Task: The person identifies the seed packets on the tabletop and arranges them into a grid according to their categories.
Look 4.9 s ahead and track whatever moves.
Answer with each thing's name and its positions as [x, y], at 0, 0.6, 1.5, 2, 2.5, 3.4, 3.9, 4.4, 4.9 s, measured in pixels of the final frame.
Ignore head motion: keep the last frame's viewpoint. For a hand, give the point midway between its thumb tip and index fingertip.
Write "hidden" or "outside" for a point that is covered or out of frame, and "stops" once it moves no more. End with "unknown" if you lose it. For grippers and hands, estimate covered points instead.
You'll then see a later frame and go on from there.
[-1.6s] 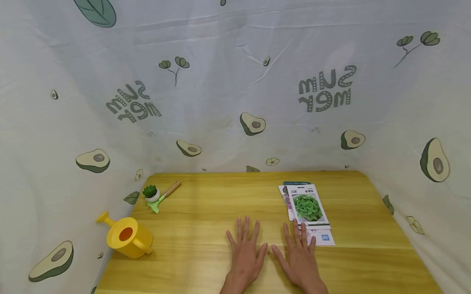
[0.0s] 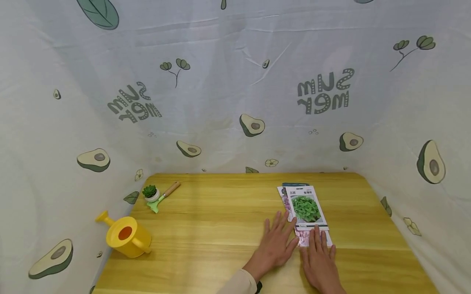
white seed packet with green leaves: [306, 207] [305, 206] [301, 207] [294, 208] [290, 210] [280, 213] [273, 216] [267, 220] [264, 225]
left hand: [307, 229] [316, 226] [312, 230] [306, 232] [301, 231] [297, 227] [294, 230] [285, 231] [281, 236]
right hand: [318, 240] [318, 240] [317, 240] [316, 241] [316, 241] [317, 239] [315, 238] [314, 232] [311, 228]

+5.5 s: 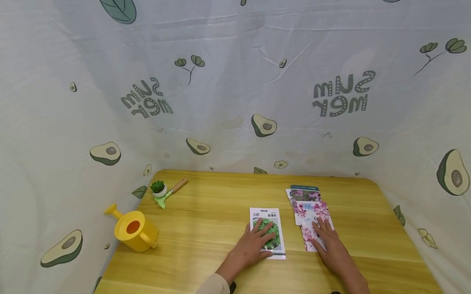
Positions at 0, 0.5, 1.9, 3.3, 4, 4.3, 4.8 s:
white seed packet with green leaves: [267, 233] [261, 236] [246, 242] [238, 245] stops
left hand: [284, 246] [277, 250] [262, 255] [253, 260] [254, 259] unknown

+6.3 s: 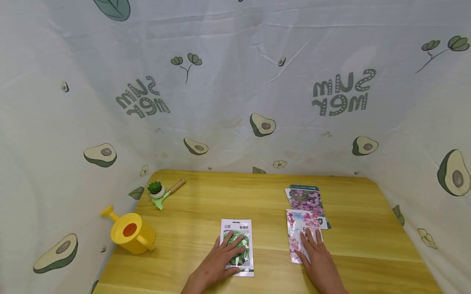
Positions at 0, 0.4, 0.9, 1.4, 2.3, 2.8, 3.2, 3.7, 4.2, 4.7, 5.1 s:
pale pink blossom seed packet: [305, 236] [303, 237] [301, 239] [298, 240] [294, 240] [292, 242] [291, 243] [289, 243] [285, 243] [282, 243] [280, 244]
right hand: [308, 246] [306, 247] [304, 249] [303, 249] [299, 250] [296, 251] [295, 251] [293, 253] [288, 253] [285, 254] [282, 254]

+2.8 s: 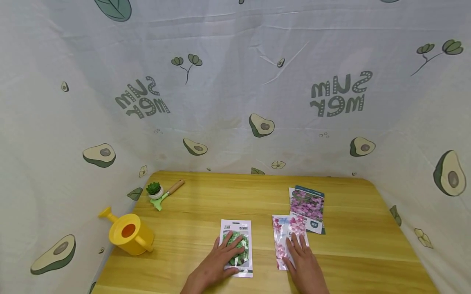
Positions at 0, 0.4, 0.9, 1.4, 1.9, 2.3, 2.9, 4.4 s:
pale pink blossom seed packet: [291, 242] [290, 243] [288, 243] [284, 243] [281, 243] [279, 244] [276, 246] [277, 250]
right hand: [295, 251] [294, 251] [292, 253] [287, 253] [284, 254] [281, 254] [278, 256] [286, 250]

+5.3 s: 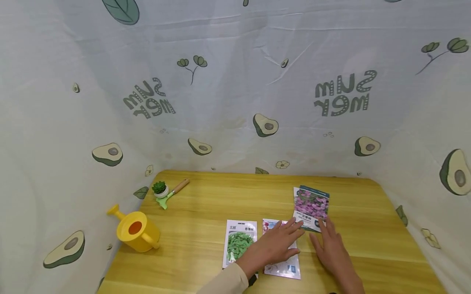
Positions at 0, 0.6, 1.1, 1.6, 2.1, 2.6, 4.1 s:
purple flower seed packet with teal top: [311, 207] [311, 208] [311, 208] [311, 208] [311, 208] [311, 208] [295, 197]
left hand: [312, 243] [326, 228] [323, 229] [321, 230] [320, 231] [320, 230] [307, 217]
right hand: [325, 228] [328, 228] [328, 230] [327, 231] [326, 234] [326, 238] [326, 238]

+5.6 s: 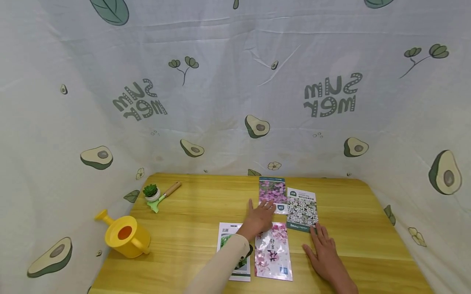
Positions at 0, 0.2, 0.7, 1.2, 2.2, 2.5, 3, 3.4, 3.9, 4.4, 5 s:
purple flower seed packet with teal top: [273, 195] [271, 195] [267, 194] [263, 195] [257, 195] [254, 195] [252, 195] [249, 196] [245, 196] [241, 197] [239, 198]
left hand: [283, 215] [282, 215] [277, 215] [274, 215] [267, 215] [265, 213] [260, 214] [258, 215] [254, 216] [249, 217] [246, 217]

